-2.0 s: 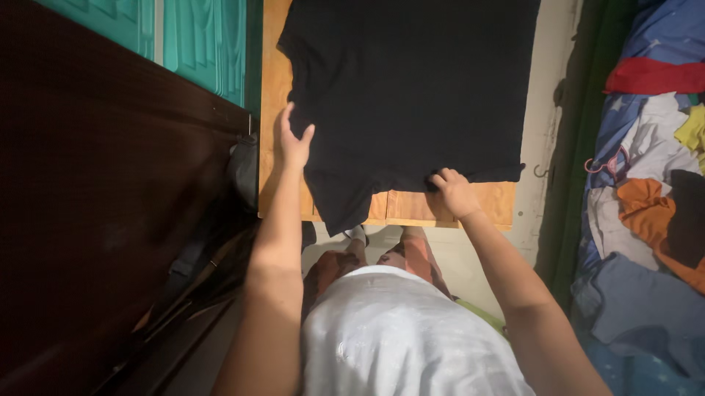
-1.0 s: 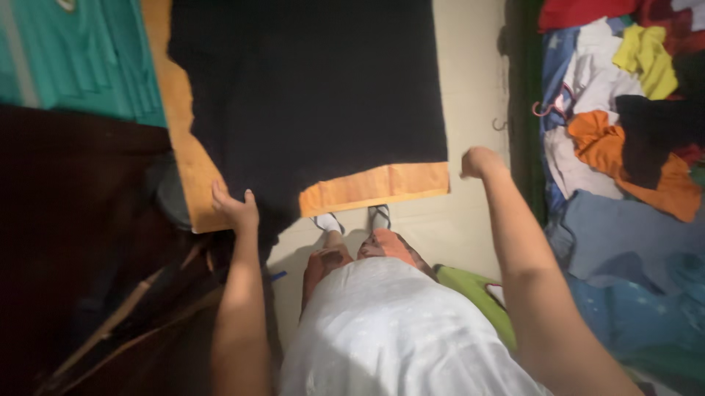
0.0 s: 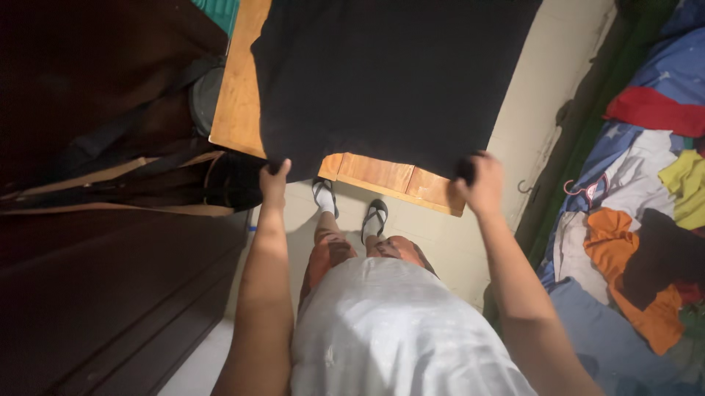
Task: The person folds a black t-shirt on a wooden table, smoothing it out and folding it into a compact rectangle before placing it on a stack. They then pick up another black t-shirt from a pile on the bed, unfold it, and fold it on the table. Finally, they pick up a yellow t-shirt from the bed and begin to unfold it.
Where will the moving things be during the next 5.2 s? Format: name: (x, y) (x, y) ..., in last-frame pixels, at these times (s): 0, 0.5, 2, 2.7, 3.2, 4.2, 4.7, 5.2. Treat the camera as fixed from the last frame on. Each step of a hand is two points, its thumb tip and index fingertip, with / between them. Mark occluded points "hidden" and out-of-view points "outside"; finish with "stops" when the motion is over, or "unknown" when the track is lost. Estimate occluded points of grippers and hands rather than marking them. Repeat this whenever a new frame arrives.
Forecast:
black Hilfiger t-shirt: (380, 72) (384, 65) (384, 23) (377, 20) (378, 18) (388, 28) (394, 35) (389, 42)
left hand: (288, 160)/(280, 159) (272, 162)/(258, 151) (260, 78)/(245, 82) (290, 100)/(294, 95) (290, 109)/(295, 104) (303, 89)/(308, 68) (381, 122)/(389, 107) (398, 128)/(407, 110)
right hand: (461, 180)/(470, 161) (487, 169)/(480, 159) (372, 89)/(382, 77) (334, 37)/(340, 20) (301, 11)/(305, 7) (466, 154)/(487, 142) (493, 148)/(499, 146) (487, 162)/(490, 164)

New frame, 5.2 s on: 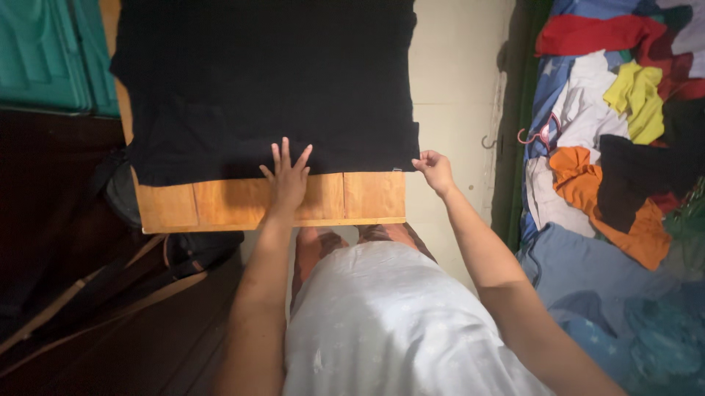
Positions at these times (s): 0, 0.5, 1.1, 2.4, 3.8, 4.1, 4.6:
black Hilfiger t-shirt: (270, 88) (277, 94) (278, 83) (273, 122) (274, 111) (268, 83) (236, 72)
left hand: (309, 167)/(311, 147) (276, 141)/(278, 130) outside (197, 138)/(196, 121) (142, 66)/(128, 38) (132, 52)/(100, 21) (144, 79)/(129, 56)
right hand: (413, 162)/(417, 163) (409, 109)/(416, 106) (403, 15)/outside (426, 94)/(426, 81) (406, 71)/(416, 42) (398, 41)/(412, 4) (269, 64)/(257, 46)

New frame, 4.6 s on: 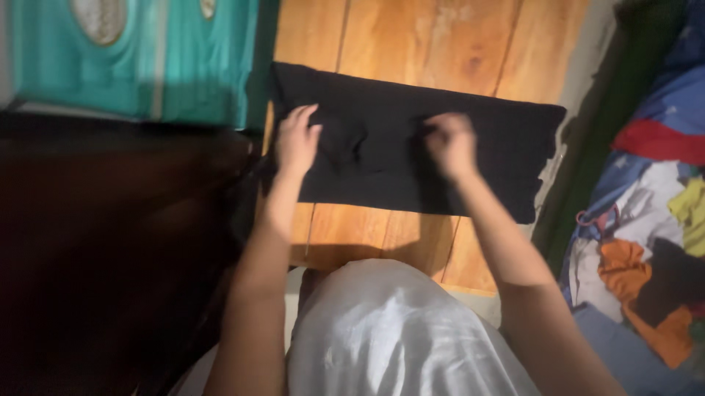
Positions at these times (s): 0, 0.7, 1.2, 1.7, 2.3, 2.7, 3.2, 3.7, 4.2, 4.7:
left hand: (316, 130)/(313, 109) (305, 170)/(308, 161) (309, 111)/(311, 83) (288, 125)/(284, 114) (292, 136)/(291, 136) (313, 164)/(287, 115) (279, 182)/(276, 170) (306, 191)/(290, 181) (298, 178)/(291, 154) (303, 171)/(292, 160)
right hand: (437, 142)/(433, 126) (375, 153)/(366, 145) (373, 91)/(383, 75) (363, 113)/(371, 106) (358, 151)/(369, 143) (363, 151)/(368, 141) (360, 192)/(352, 190) (356, 181)/(371, 168) (356, 188)/(368, 164) (443, 187)/(444, 174)

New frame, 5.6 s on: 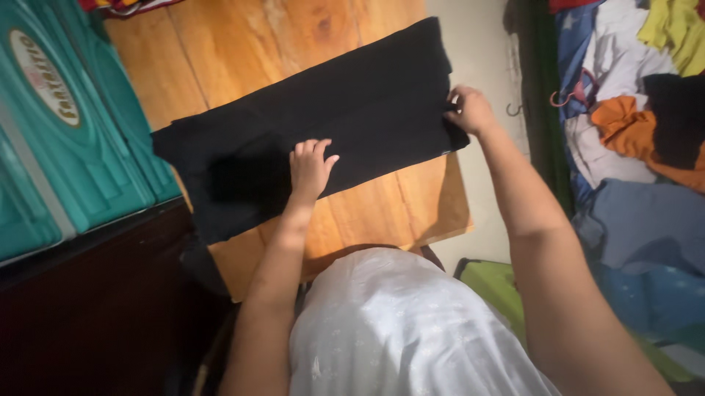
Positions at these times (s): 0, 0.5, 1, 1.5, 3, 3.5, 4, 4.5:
black Hilfiger t-shirt: (314, 126) (321, 123) (311, 132) (319, 134) (293, 152) stops
left hand: (337, 157)/(329, 141) (348, 145)/(337, 128) (395, 158)/(383, 126) (398, 162)/(388, 128) (323, 126)/(309, 94) (315, 134)/(298, 103) (312, 135)/(297, 102) (312, 140)/(297, 110)
right hand: (448, 117)/(452, 102) (450, 92)/(457, 93) (438, 69)/(450, 71) (442, 75)/(453, 82) (337, 187)/(332, 146) (326, 191)/(321, 150) (337, 107)/(347, 70) (376, 165)/(384, 134)

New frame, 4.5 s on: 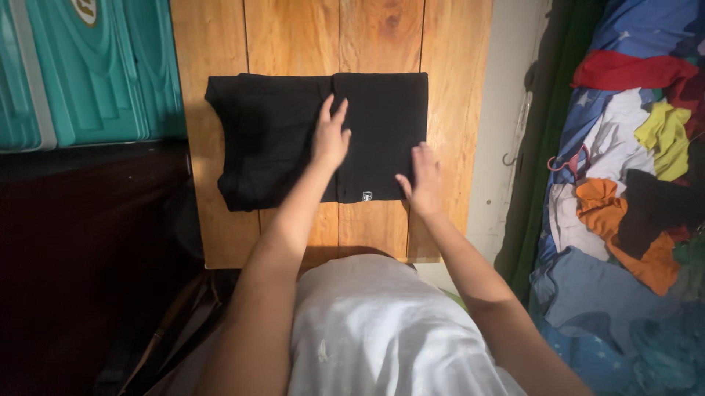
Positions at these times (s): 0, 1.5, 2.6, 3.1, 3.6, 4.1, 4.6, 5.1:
black Hilfiger t-shirt: (319, 140) (299, 141) (306, 158) (401, 119) (388, 141) (387, 139) (388, 144) (389, 145)
left hand: (347, 131)/(345, 97) (273, 172)/(248, 140) (318, 111)/(317, 80) (312, 113)/(324, 111) (319, 160)/(321, 149) (329, 151)/(322, 144) (350, 119)/(346, 91) (345, 111)/(348, 87)
right hand: (399, 176)/(418, 149) (315, 160)/(328, 128) (337, 192)/(351, 181) (462, 185)/(453, 162) (435, 194)/(441, 188) (440, 173)/(439, 179) (454, 139)/(464, 130) (460, 130)/(460, 126)

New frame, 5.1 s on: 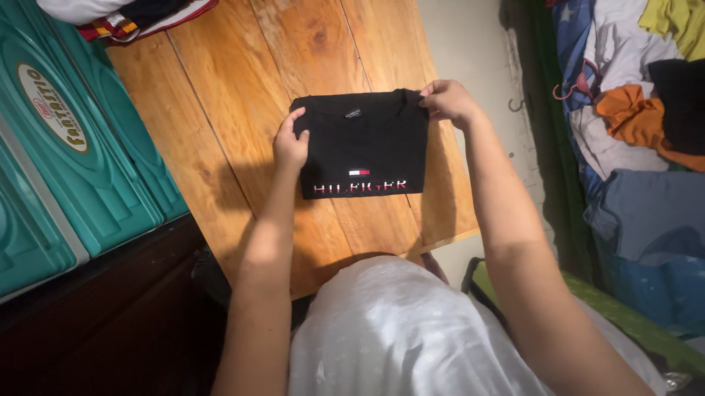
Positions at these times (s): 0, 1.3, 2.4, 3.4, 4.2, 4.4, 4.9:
black Hilfiger t-shirt: (361, 145) (362, 140) (426, 190) outside outside outside outside
left hand: (308, 133)/(301, 110) (367, 176)/(361, 129) (369, 202)/(374, 179) (686, 210)/(684, 185) (665, 74)/(656, 60) (651, 57)/(626, 30) outside
right hand: (424, 103)/(424, 99) (372, 156)/(366, 124) (479, 223)/(472, 204) outside outside outside outside

